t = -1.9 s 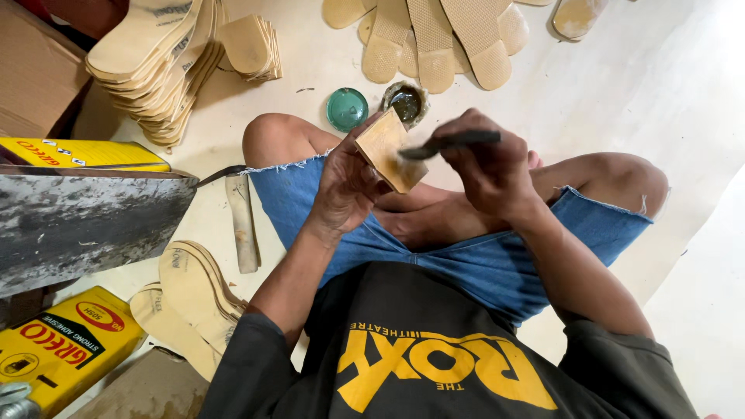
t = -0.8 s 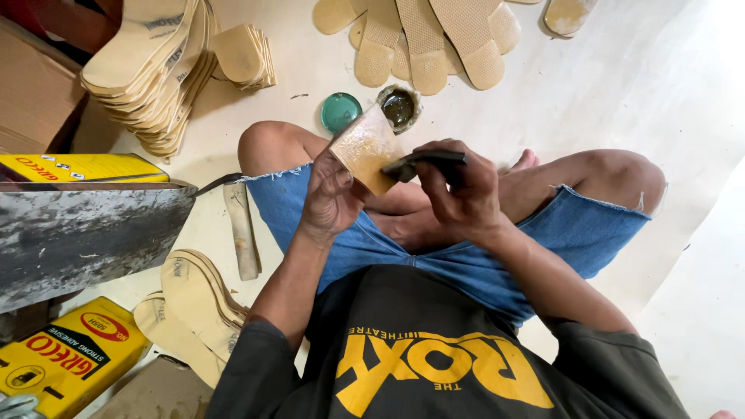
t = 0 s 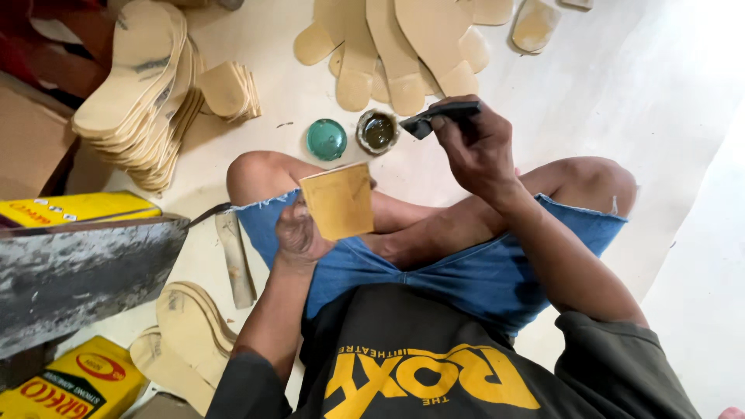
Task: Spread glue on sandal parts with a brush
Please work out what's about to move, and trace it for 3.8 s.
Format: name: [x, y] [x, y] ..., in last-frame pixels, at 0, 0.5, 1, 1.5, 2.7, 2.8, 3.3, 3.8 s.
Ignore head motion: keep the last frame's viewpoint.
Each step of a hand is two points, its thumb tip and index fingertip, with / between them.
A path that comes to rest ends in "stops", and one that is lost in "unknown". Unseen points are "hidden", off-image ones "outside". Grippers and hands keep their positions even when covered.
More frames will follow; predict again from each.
black-handled glue brush: [440, 114] [506, 80] [525, 66] [509, 70] [420, 115] [400, 129] [362, 98] [407, 119]
tan heel piece: [339, 201] [472, 77] [583, 51] [585, 41] [563, 56] stops
tan heel piece: [222, 90] [222, 90] [222, 90] [222, 90] [215, 85] [199, 90] [227, 181] [304, 172]
left hand: [315, 208]/[334, 181] [439, 92]/[453, 95] [547, 42]/[561, 54] [554, 44]/[558, 49] [233, 90]/[188, 78] [227, 97]/[168, 83] [229, 173]/[229, 163] [271, 172]/[300, 145]
right hand: [441, 113]/[433, 113] [505, 84]/[499, 69] [521, 68]/[527, 46] [507, 78]/[508, 62] [421, 117]/[419, 109] [403, 133]/[399, 123] [361, 99]/[362, 97] [408, 121]/[410, 120]

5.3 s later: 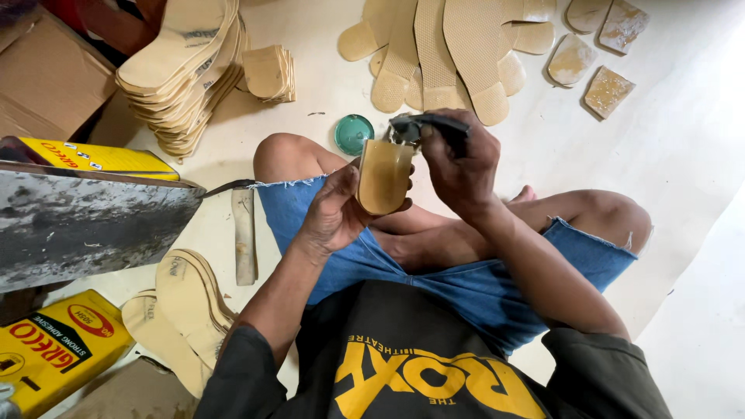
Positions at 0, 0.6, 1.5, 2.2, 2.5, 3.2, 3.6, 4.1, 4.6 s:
black-handled glue brush: [428, 125] [440, 127] [456, 124] [410, 177] [434, 142] [447, 140] [437, 166] [432, 159] [437, 120]
tan heel piece: [384, 177] [383, 162] [384, 168] [383, 165] [394, 164] [393, 163] [391, 161] [389, 166] [298, 147]
left hand: [360, 166]/[387, 151] [346, 169]/[370, 151] [344, 182]/[362, 153] [360, 164]/[380, 148] [362, 163]/[386, 149] [358, 145]/[384, 149] [355, 142]/[383, 146] [357, 137]/[385, 146] [288, 145]/[301, 142]
right hand: [430, 125]/[429, 121] [438, 128]/[437, 124] [451, 128]/[445, 132] [406, 172]/[397, 162] [436, 142]/[428, 136] [445, 140]/[437, 137] [433, 160]/[428, 159] [424, 156]/[417, 155] [438, 121]/[437, 119]

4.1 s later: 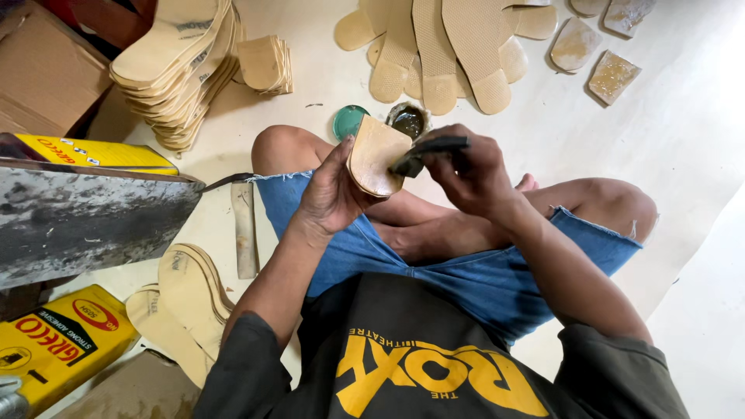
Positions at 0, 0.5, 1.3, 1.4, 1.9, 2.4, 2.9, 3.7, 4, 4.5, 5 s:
black-handled glue brush: [428, 150] [435, 110] [418, 150] [432, 134] [438, 136] [439, 135] [427, 186] [468, 182] [527, 127] [606, 73] [620, 67]
tan heel piece: [380, 157] [309, 134] [327, 141] [338, 146] [384, 159] [394, 168] [390, 162] [376, 118] [473, 88] [629, 58] [662, 30]
left hand: [353, 129]/[382, 138] [284, 139]/[298, 135] [311, 153]/[316, 122] [325, 162]/[328, 125] [391, 201]/[357, 131] [396, 204]/[375, 134] [380, 183]/[379, 128] [359, 125]/[365, 90] [448, 78]/[488, 110] [612, 33]/[626, 46] [657, 32]/[629, 35]
right hand: [420, 147]/[414, 146] [436, 111]/[435, 109] [422, 152]/[424, 157] [431, 140]/[429, 145] [437, 140]/[431, 149] [437, 136]/[430, 131] [428, 177]/[413, 174] [466, 187]/[449, 181] [530, 133]/[513, 120] [607, 77]/[604, 67] [627, 69]/[608, 69]

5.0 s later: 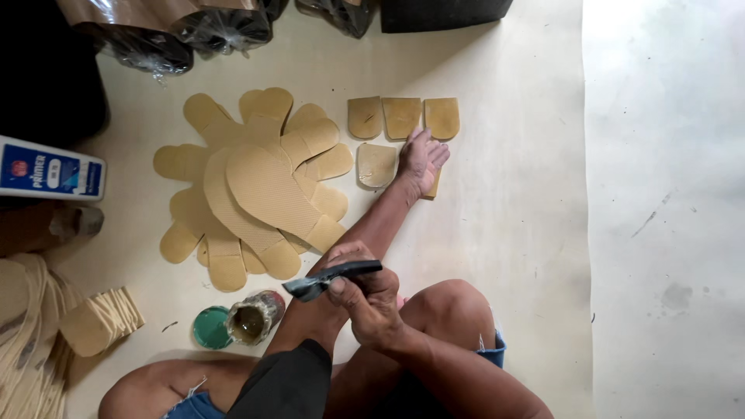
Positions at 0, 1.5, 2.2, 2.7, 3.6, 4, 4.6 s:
black-handled glue brush: [332, 276] [234, 322] [258, 322] outside outside outside outside
tan heel piece: [87, 327] outside outside outside outside outside outside
left hand: [429, 129]/[420, 128] outside outside/[136, 400] outside/[164, 391] outside outside outside
right hand: [335, 279]/[324, 280] [241, 328]/[243, 321] [263, 324]/[256, 327] outside outside outside outside

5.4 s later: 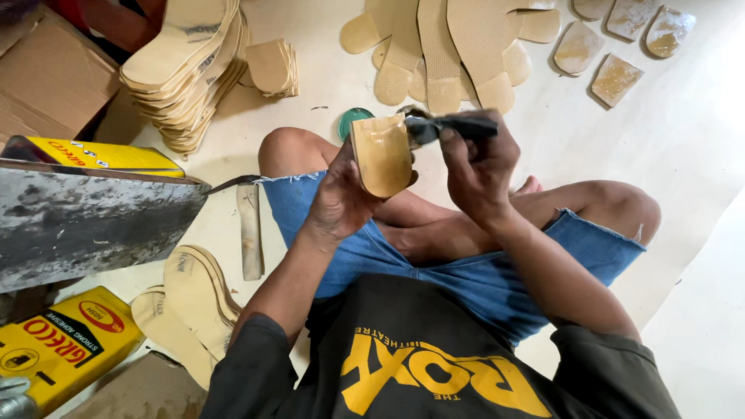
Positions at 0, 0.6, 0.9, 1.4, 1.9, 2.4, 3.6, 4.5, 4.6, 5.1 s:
black-handled glue brush: [449, 127] [439, 174] [423, 196] [451, 136] [439, 171] [428, 171] [436, 133] [425, 154] [424, 178] [437, 130]
tan heel piece: [382, 155] [391, 154] [390, 155] [391, 152] [381, 138] [380, 142] [368, 148] [387, 163] [382, 158] [405, 168]
left hand: [354, 159]/[373, 116] [365, 153]/[386, 124] [364, 153]/[382, 130] [364, 142]/[391, 137] [361, 150]/[371, 112] [362, 154]/[370, 123] [349, 162]/[358, 123] [360, 184]/[372, 150] [362, 180]/[373, 138] [403, 198]/[391, 135]
right hand: [452, 131]/[451, 133] [432, 169]/[421, 162] [415, 187]/[401, 182] [452, 131]/[447, 129] [436, 172]/[440, 169] [427, 165]/[422, 159] [431, 137]/[433, 137] [423, 152]/[426, 151] [423, 176]/[424, 179] [438, 130]/[440, 138]

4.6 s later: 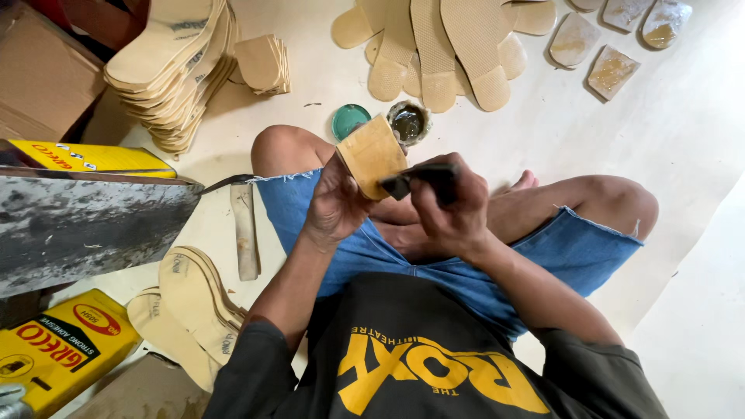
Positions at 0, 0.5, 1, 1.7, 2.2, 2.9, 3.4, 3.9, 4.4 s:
black-handled glue brush: [417, 177] [429, 128] [401, 189] [413, 183] [416, 204] [487, 153] [492, 110] [475, 110] [485, 96]
tan heel piece: [374, 157] [398, 167] [393, 162] [393, 160] [376, 150] [466, 120] [541, 99] [542, 86] [542, 86]
left hand: [354, 180]/[365, 136] [396, 198]/[382, 133] [379, 193]/[379, 142] [366, 159]/[389, 136] [352, 150]/[370, 128] [442, 120]/[460, 126] [516, 86]/[529, 88] [521, 109]/[508, 99] [329, 94]/[324, 85]
right hand: [416, 175]/[417, 178] [430, 129]/[432, 137] [400, 180]/[387, 174] [416, 179]/[402, 176] [416, 196]/[402, 197] [482, 153]/[470, 146] [492, 110]/[481, 95] [473, 114]/[469, 110] [480, 97]/[482, 87]

